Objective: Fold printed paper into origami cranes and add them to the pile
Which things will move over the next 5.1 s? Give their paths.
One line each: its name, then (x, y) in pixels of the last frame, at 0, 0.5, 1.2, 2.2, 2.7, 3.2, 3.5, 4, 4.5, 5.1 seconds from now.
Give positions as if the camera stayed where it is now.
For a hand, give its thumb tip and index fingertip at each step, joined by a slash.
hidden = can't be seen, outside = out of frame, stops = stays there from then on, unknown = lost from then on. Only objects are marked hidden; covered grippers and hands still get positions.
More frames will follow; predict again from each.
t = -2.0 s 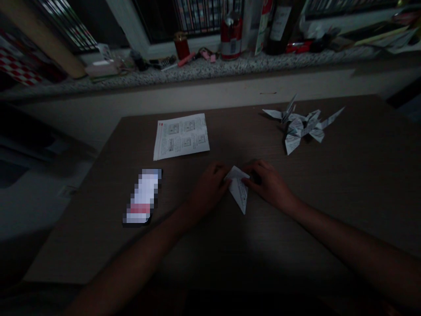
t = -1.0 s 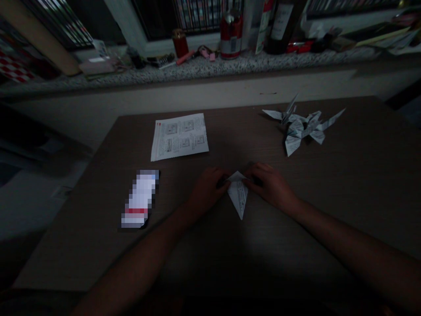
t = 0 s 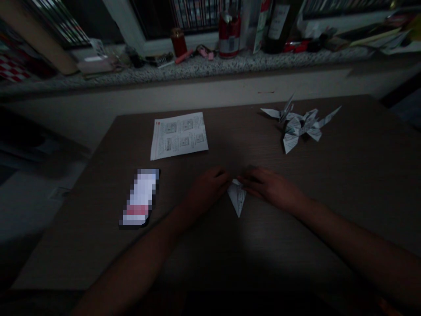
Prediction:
left hand: (230, 184)/(232, 183) (232, 187)/(230, 182) (234, 183)/(232, 180) (239, 183)/(237, 183) (240, 183)/(238, 186) (238, 181)/(236, 183) (236, 180)/(236, 181) (239, 181)/(237, 183) (238, 182)/(237, 183) (242, 183)/(240, 184)
right hand: (245, 189)/(236, 182) (244, 190)/(236, 182) (244, 182)/(242, 179) (243, 182)/(243, 187) (243, 182)/(243, 187) (246, 180)/(248, 192) (248, 179)/(246, 187) (247, 180)/(245, 184) (246, 181)/(245, 185) (243, 183)/(244, 188)

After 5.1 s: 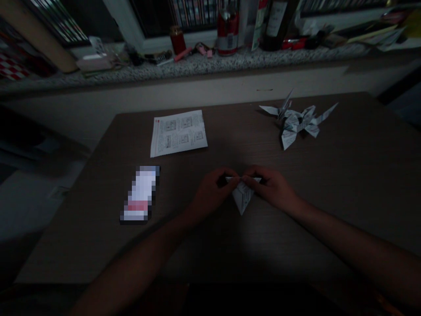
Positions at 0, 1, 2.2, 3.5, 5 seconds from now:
right hand: (242, 178)/(243, 183) (245, 175)/(246, 177) (254, 165)/(249, 175) (244, 178)/(241, 179) (245, 179)/(244, 183)

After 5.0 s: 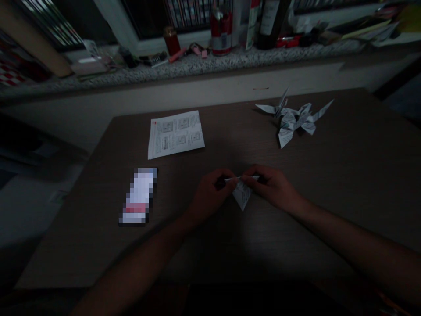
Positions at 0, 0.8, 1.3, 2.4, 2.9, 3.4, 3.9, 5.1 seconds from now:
partly folded printed origami paper: (242, 191) (240, 189) (244, 188) (238, 192) (237, 193) (233, 190) (236, 185) (236, 182)
left hand: (238, 180)/(236, 181) (235, 179)/(234, 181) (235, 176)/(233, 181) (235, 179)/(235, 181) (234, 179)/(234, 183) (231, 177)/(230, 177) (227, 184)/(227, 174) (227, 178)/(223, 177)
right hand: (242, 179)/(242, 182) (242, 179)/(239, 180) (243, 178)/(242, 179) (243, 178)/(242, 183) (245, 179)/(242, 186) (241, 182)/(237, 176) (243, 178)/(238, 173) (243, 178)/(235, 170)

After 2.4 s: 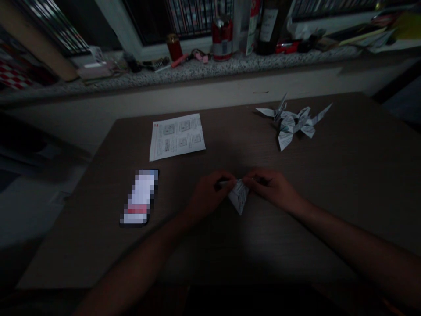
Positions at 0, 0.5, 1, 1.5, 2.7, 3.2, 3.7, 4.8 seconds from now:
partly folded printed origami paper: (238, 194) (237, 195) (233, 192) (236, 187) (236, 184) (233, 185) (236, 185) (238, 186)
left hand: (235, 181)/(235, 183) (234, 182)/(234, 185) (231, 179)/(231, 180) (228, 186)/(227, 176) (227, 180)/(224, 179) (223, 186)/(228, 172) (222, 186)/(227, 172) (226, 192)/(235, 188)
right hand: (243, 180)/(242, 185) (245, 181)/(242, 189) (241, 184)/(237, 178) (243, 180)/(239, 175) (243, 180)/(235, 172) (245, 179)/(234, 174) (248, 182)/(247, 176) (246, 201)/(241, 193)

